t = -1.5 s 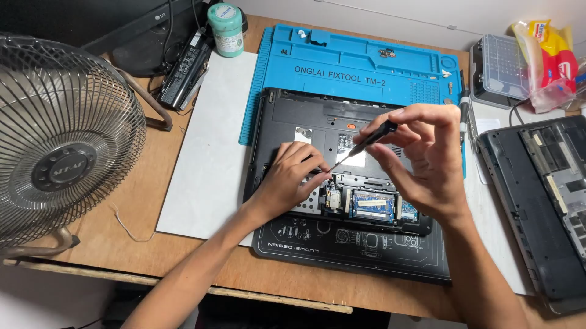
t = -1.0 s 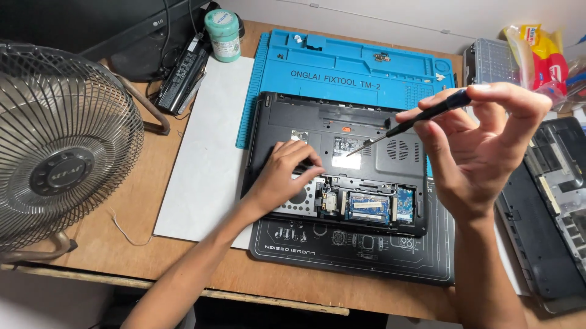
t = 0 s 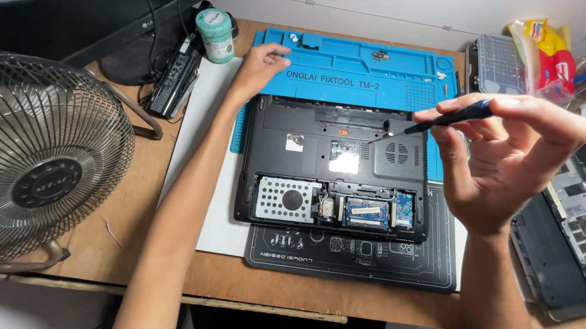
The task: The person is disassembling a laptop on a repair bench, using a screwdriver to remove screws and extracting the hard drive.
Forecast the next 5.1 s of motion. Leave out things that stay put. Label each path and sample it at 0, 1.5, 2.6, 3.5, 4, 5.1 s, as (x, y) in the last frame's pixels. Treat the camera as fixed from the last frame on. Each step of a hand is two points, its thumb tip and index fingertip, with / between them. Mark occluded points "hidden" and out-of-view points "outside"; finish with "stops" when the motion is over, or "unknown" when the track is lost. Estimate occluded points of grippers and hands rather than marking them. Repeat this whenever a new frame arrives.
black screwdriver with blue cap: (430, 124) (310, 199) (307, 202) (312, 207) (324, 204) (384, 127)
hard drive in perforated metal caddy: (286, 199) (286, 199) (278, 201) (270, 203) (279, 203) (229, 139)
left hand: (289, 61)/(293, 51) (280, 151)/(273, 121) (280, 150)/(275, 122) (282, 157)/(284, 142) (302, 247)/(310, 160) (233, 141)/(245, 121)
right hand: (447, 115)/(504, 110) (325, 207)/(311, 196) (322, 193)/(299, 194) (332, 196)/(299, 189) (330, 192)/(314, 194) (372, 128)/(384, 112)

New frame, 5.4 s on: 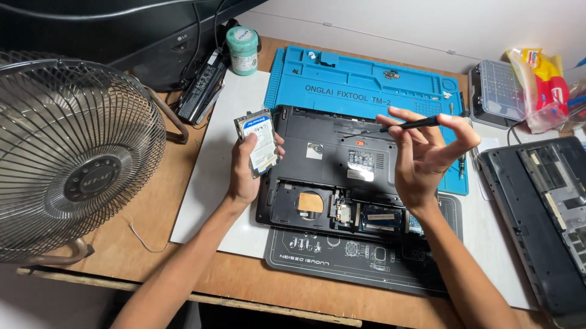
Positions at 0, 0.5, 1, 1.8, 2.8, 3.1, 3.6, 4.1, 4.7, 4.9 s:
black screwdriver with blue cap: (392, 129) (364, 116) (366, 114) (419, 108) (422, 118) (424, 125) (421, 126) (408, 118) (377, 134) (363, 127)
hard drive in perforated metal caddy: (258, 142) (264, 144) (265, 144) (266, 146) (264, 139) (269, 115) (267, 109) (252, 111) stops
left hand: (253, 137)/(273, 132) (262, 140)/(277, 132) (263, 140)/(277, 132) (265, 144)/(281, 137) (256, 128)/(279, 126) (249, 98)/(283, 95) (248, 92)/(279, 89) (224, 98)/(268, 84) (227, 98)/(271, 85) (229, 97)/(272, 86)
right hand: (401, 125)/(437, 122) (364, 104)/(397, 78) (365, 101)/(397, 77) (420, 96)/(452, 76) (427, 107)/(451, 92) (427, 117)/(444, 101) (422, 115)/(423, 124) (415, 118)/(409, 117) (379, 146)/(385, 136) (371, 140)/(374, 132)

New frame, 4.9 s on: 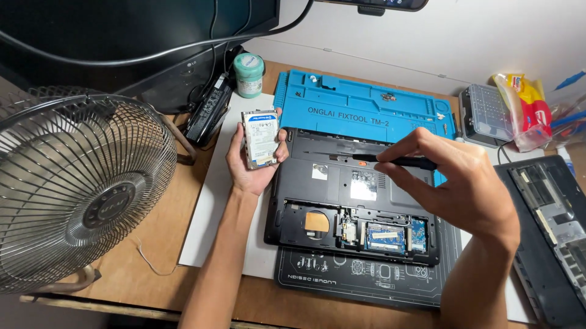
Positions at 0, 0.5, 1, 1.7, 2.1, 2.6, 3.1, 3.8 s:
black screwdriver with blue cap: (374, 158) (384, 149) (386, 140) (375, 139) (389, 134) (386, 128) (372, 122) (345, 128)
hard drive in perforated metal caddy: (261, 139) (262, 133) (265, 139) (272, 141) (281, 122) (284, 118) (282, 130) (279, 136)
left hand: (240, 123)/(279, 112) (263, 137)/(268, 119) (250, 125)/(272, 114) (252, 123)/(288, 121) (263, 99)/(301, 109) (266, 98)/(301, 107) (263, 121)/(309, 114) (264, 122)/(300, 128)
right hand: (381, 170)/(384, 162) (396, 159)/(399, 154) (391, 153)/(392, 138) (379, 156)/(379, 141) (396, 149)/(399, 137) (394, 143)/(395, 132) (382, 135)/(382, 126) (359, 143)/(352, 127)

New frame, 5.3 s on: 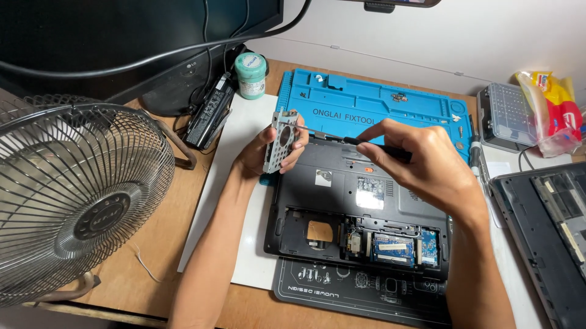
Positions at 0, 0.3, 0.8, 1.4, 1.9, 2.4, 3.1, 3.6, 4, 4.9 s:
right hand: (362, 149)/(359, 147) (355, 146)/(364, 172) (354, 153)/(361, 147) (358, 157)/(370, 148) (360, 154)/(363, 151) (362, 152)/(370, 150) (348, 157)/(364, 145) (351, 152)/(360, 152) (355, 155)/(360, 149) (350, 164)/(354, 147)

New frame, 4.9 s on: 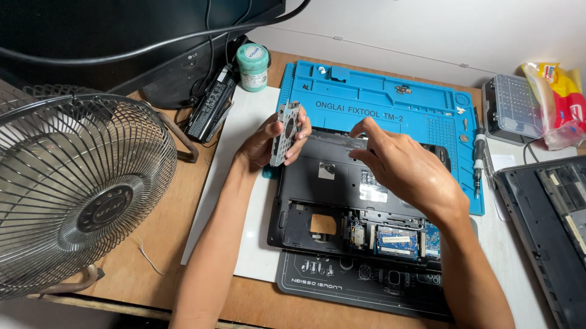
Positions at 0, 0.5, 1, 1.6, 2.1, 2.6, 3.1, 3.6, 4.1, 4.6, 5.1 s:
black screwdriver with blue cap: (357, 138) (360, 176) hidden hidden (353, 153) (350, 152) (332, 151) stops
hard drive in perforated metal caddy: (285, 133) (284, 131) (284, 131) (282, 129) (274, 122) (260, 114) stops
left hand: (280, 125)/(301, 123) (280, 120)/(302, 116) (280, 119)/(303, 116) (277, 118)/(302, 116) (260, 104)/(298, 105) (238, 92)/(279, 98) (243, 91)/(284, 99) stops
right hand: (354, 156)/(358, 138) (377, 175)/(340, 154) (368, 188)/(329, 169) (376, 185)/(334, 153) (372, 165)/(353, 145) (361, 168)/(355, 149) (338, 161)/(330, 149) (341, 160)/(331, 147) stops

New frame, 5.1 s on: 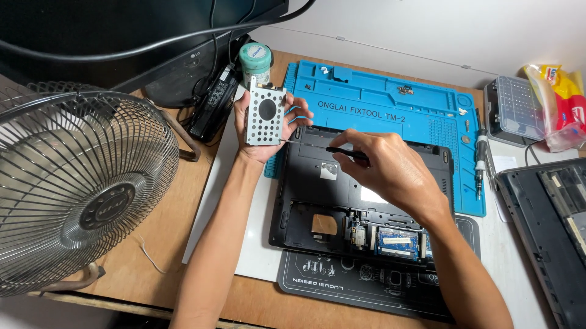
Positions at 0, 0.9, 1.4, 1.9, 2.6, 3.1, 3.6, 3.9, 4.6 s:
black screwdriver with blue cap: (335, 150) (329, 152) (333, 153) (334, 152) (337, 151) (332, 149) (341, 148) (342, 154) (366, 172)
right hand: (346, 160)/(335, 148) (334, 158)/(337, 160) (339, 160)/(344, 160) (345, 163)/(342, 153) (339, 160)/(343, 147) (338, 154)/(341, 153) (344, 157)/(340, 147) (338, 157)/(329, 151) (349, 167)/(328, 151)

